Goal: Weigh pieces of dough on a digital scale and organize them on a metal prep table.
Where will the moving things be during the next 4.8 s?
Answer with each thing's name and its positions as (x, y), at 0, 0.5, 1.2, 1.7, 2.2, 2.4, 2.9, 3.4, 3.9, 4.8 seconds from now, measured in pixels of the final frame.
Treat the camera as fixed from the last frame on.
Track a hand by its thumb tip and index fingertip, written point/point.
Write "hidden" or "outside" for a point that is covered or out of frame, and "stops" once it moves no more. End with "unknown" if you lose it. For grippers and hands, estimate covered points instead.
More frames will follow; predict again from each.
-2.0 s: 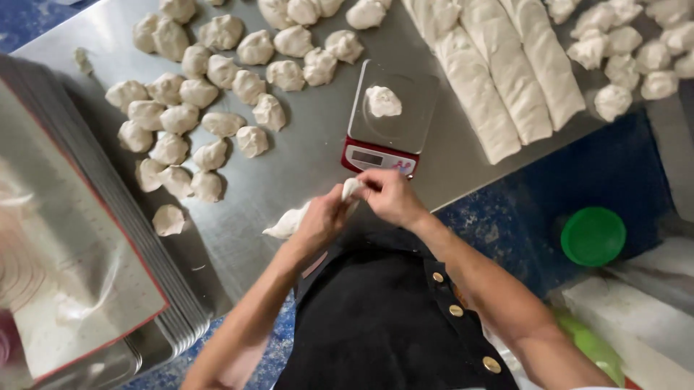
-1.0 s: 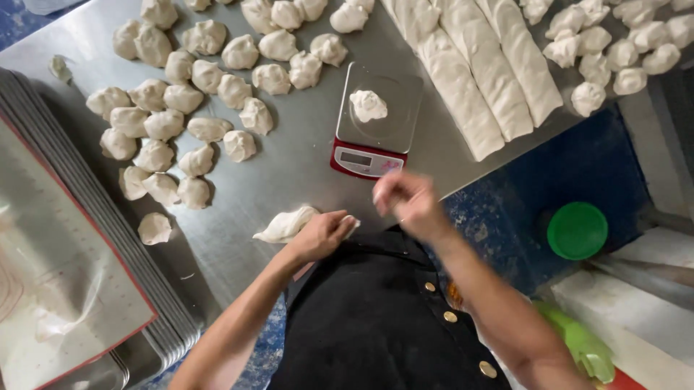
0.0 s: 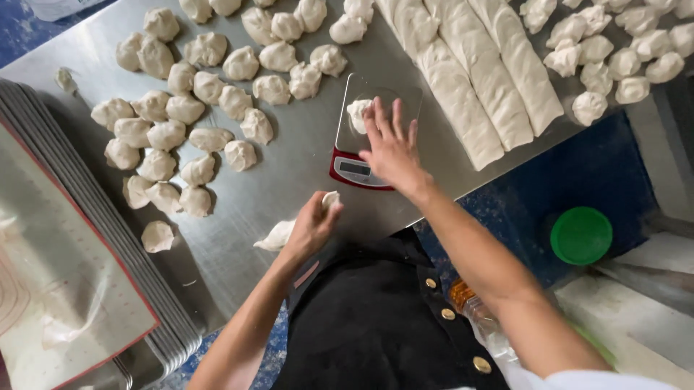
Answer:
dough ball: (360, 115) (360, 115) (350, 105) outside hidden hidden hidden hidden hidden hidden
short dough strip: (280, 235) (287, 230) (309, 222) (298, 226) (299, 229) (308, 228) (344, 203) (339, 223) (292, 237) (305, 233)
dough ball: hidden hidden hidden hidden hidden hidden hidden (377, 90) (347, 92) (331, 108)
left hand: (341, 209)/(336, 206) (352, 209)/(352, 220) (328, 234)/(328, 195) (303, 237)/(306, 216) (308, 236)/(311, 220) (313, 239)/(312, 232) (341, 209)/(330, 197) (325, 243)/(313, 219) (344, 218)/(342, 197) (338, 241)/(324, 204)
right hand: (360, 149)/(368, 111) (366, 207)/(361, 203) (345, 122)/(348, 83) outside (353, 232)/(347, 216) (338, 225)/(326, 191) (337, 189)/(337, 193) (385, 132)/(385, 108) (346, 204)/(349, 201) (322, 132)/(328, 91)

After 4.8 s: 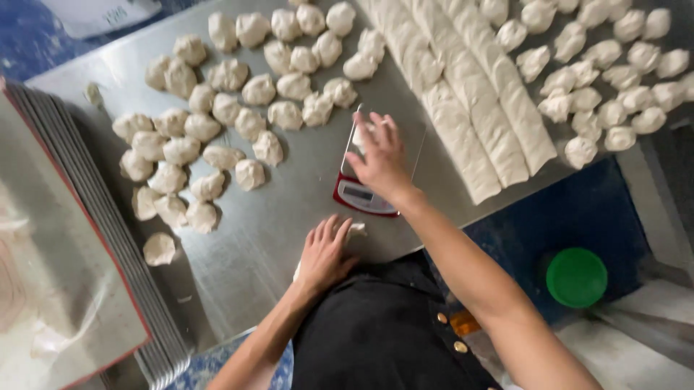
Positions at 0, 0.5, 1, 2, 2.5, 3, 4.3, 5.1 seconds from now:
short dough strip: (325, 247) (347, 236) (369, 212) (336, 238) (354, 239) hidden (317, 226) (320, 242)
dough ball: (362, 132) (371, 114) (385, 85) stops
left hand: (356, 257)/(346, 220) (339, 250)/(334, 241) (372, 226)/(374, 220) (337, 234)/(336, 228) (359, 245)/(355, 230) (347, 242)/(347, 238) (339, 252)/(329, 214) (318, 260)/(316, 252)
right hand: (353, 153)/(362, 117) (387, 90)/(390, 92) (357, 204)/(359, 197) (378, 197)/(378, 186) (357, 234)/(356, 233) (362, 227)/(359, 229) (420, 158)/(431, 124) (329, 224)/(327, 215)

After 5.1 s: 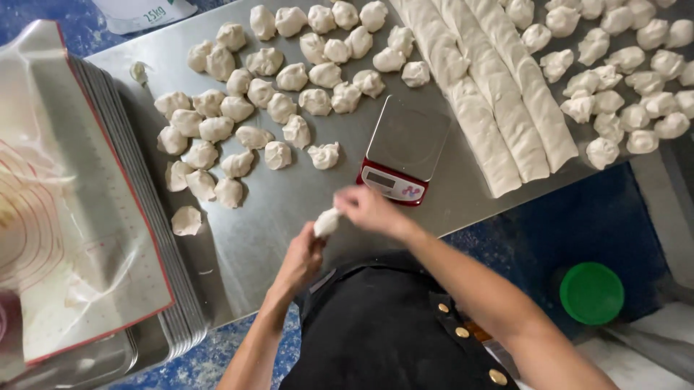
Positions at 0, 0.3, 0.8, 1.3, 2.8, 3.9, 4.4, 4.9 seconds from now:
short dough strip: (326, 222) (351, 218) (332, 220) (341, 217) hidden hidden hidden hidden
dough ball: hidden hidden (328, 306) (363, 124) (363, 124) (363, 124) (359, 111) (467, 168)
left hand: (324, 238)/(323, 232) (351, 243)/(351, 227) (337, 225)/(334, 219) (340, 214)/(344, 220) (329, 213)/(334, 224) (318, 215)/(317, 216) (314, 213)/(320, 215) (400, 213)/(390, 223)
right hand: (336, 205)/(335, 198) (335, 215)/(344, 209) (321, 323)/(316, 299) (340, 224)/(341, 206) (375, 136)/(375, 129) (430, 158)/(435, 151) (355, 106)/(354, 106) (473, 153)/(460, 149)

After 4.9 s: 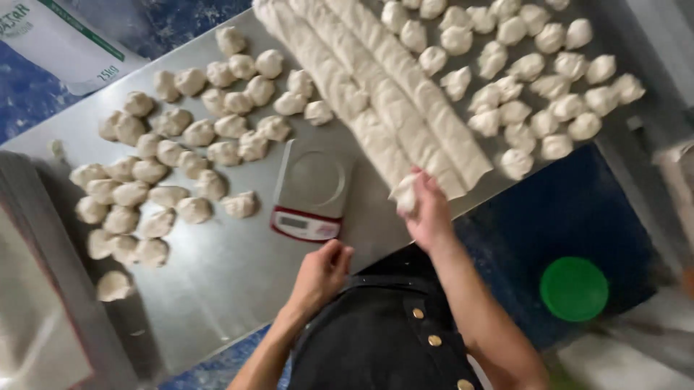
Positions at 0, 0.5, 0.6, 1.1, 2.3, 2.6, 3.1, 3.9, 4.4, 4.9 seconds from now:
dough ball: (407, 194) (535, 173) (539, 164) (587, 126) outside stops
dough ball: (457, 39) (457, 39) (457, 39) (457, 39) (554, 6) (560, 1) outside outside stops
left hand: (348, 245)/(341, 255) (413, 212)/(404, 206) (420, 213)/(411, 206) (520, 75)/(510, 56) outside outside outside outside outside outside
right hand: (415, 176)/(404, 172) (540, 151)/(513, 156) (540, 147)/(514, 153) (585, 108)/(573, 131) outside outside outside outside outside outside

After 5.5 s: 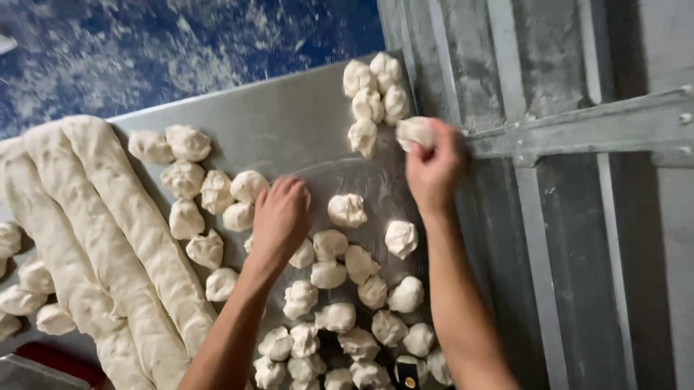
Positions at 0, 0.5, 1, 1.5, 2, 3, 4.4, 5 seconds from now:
dough ball: (347, 209) (362, 198) (401, 145) stops
dough ball: (415, 133) (400, 122) stops
dough ball: (306, 187) (318, 186) (377, 142) (371, 151) stops
dough ball: (401, 238) (401, 238) (401, 238) (415, 180) (402, 167) stops
dough ball: (330, 245) (330, 245) (330, 245) (363, 207) (391, 176) (371, 180) stops
dough ball: (361, 263) (361, 263) (361, 263) (361, 263) (366, 250) (410, 192) stops
dough ball: (329, 274) (329, 274) (329, 274) (329, 274) (329, 274) (402, 209) (376, 207) (376, 207)
dough ball: (406, 294) (406, 294) (406, 294) (406, 294) (406, 294) (436, 277) hidden (409, 203)
dough ball: (268, 232) (268, 232) (268, 232) (268, 232) (268, 232) (268, 232) hidden (390, 227)
dough ball: (303, 253) (303, 253) (303, 253) (303, 253) (303, 253) (303, 253) hidden (427, 257)
left hand: (308, 192)/(309, 184) (315, 187)/(321, 168) (384, 157)/(363, 135) (346, 235)/(350, 224) (387, 203)/(391, 179) (406, 239)/(403, 207) (371, 287)/(370, 274) (381, 251)/(390, 231)
right hand: (411, 143)/(421, 120) (363, 201)/(367, 187) (399, 169)/(411, 141) (406, 194)/(426, 173) (366, 259)/(374, 236) (444, 293)/(459, 274) (396, 290)/(409, 267) (422, 273)/(445, 253)

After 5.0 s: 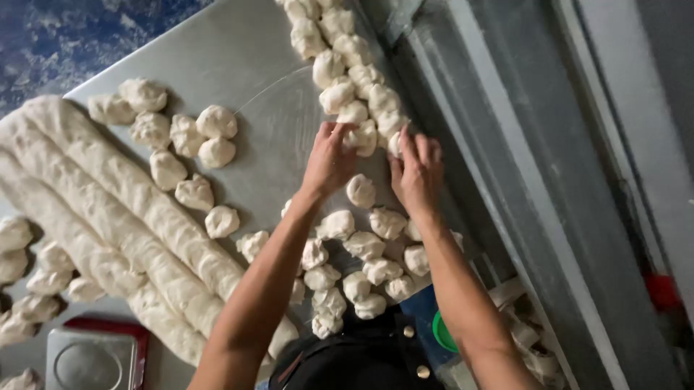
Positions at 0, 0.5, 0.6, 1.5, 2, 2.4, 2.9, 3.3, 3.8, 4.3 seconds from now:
dough ball: (397, 143) (416, 192) stops
dough ball: (361, 191) (369, 176) (364, 158) (376, 191) stops
dough ball: (288, 208) (284, 220) (270, 218) (406, 179) stops
dough ball: (335, 225) (335, 225) (335, 225) (332, 246) (322, 305) (334, 327) (379, 269) (411, 228) (404, 216) (403, 230)
dough ball: (413, 230) (413, 230) (413, 230) (417, 244) (377, 213) (393, 208) stops
dough ball: (387, 223) (387, 223) (387, 223) (387, 223) (387, 223) (378, 232) (437, 325) (441, 215) (427, 212) (429, 224)
dough ball: (364, 246) (364, 246) (364, 246) (364, 246) (364, 246) (364, 246) (364, 246) (364, 246) (364, 246) (323, 249)
dough ball: (448, 251) (448, 251) (448, 251) (448, 251) (448, 251) (448, 251) (448, 251) (448, 251) (448, 251) (479, 264)
left hand: (348, 149)/(349, 125) (271, 213)/(279, 205) (256, 204)/(273, 199) (323, 250)/(330, 235) (336, 308)/(334, 296) (352, 349)/(350, 324) (376, 303)/(377, 325) (408, 249)/(412, 224) (410, 230)/(394, 205) (322, 261)/(337, 253)
right hand: (393, 155)/(406, 125) (366, 191)/(366, 170) (366, 180)/(368, 158) (419, 229)/(431, 215) (386, 231)/(386, 214) (372, 248)/(385, 232) (442, 326)/(443, 318) (435, 228)/(452, 207) (434, 222)/(441, 208) (507, 267)/(489, 272)

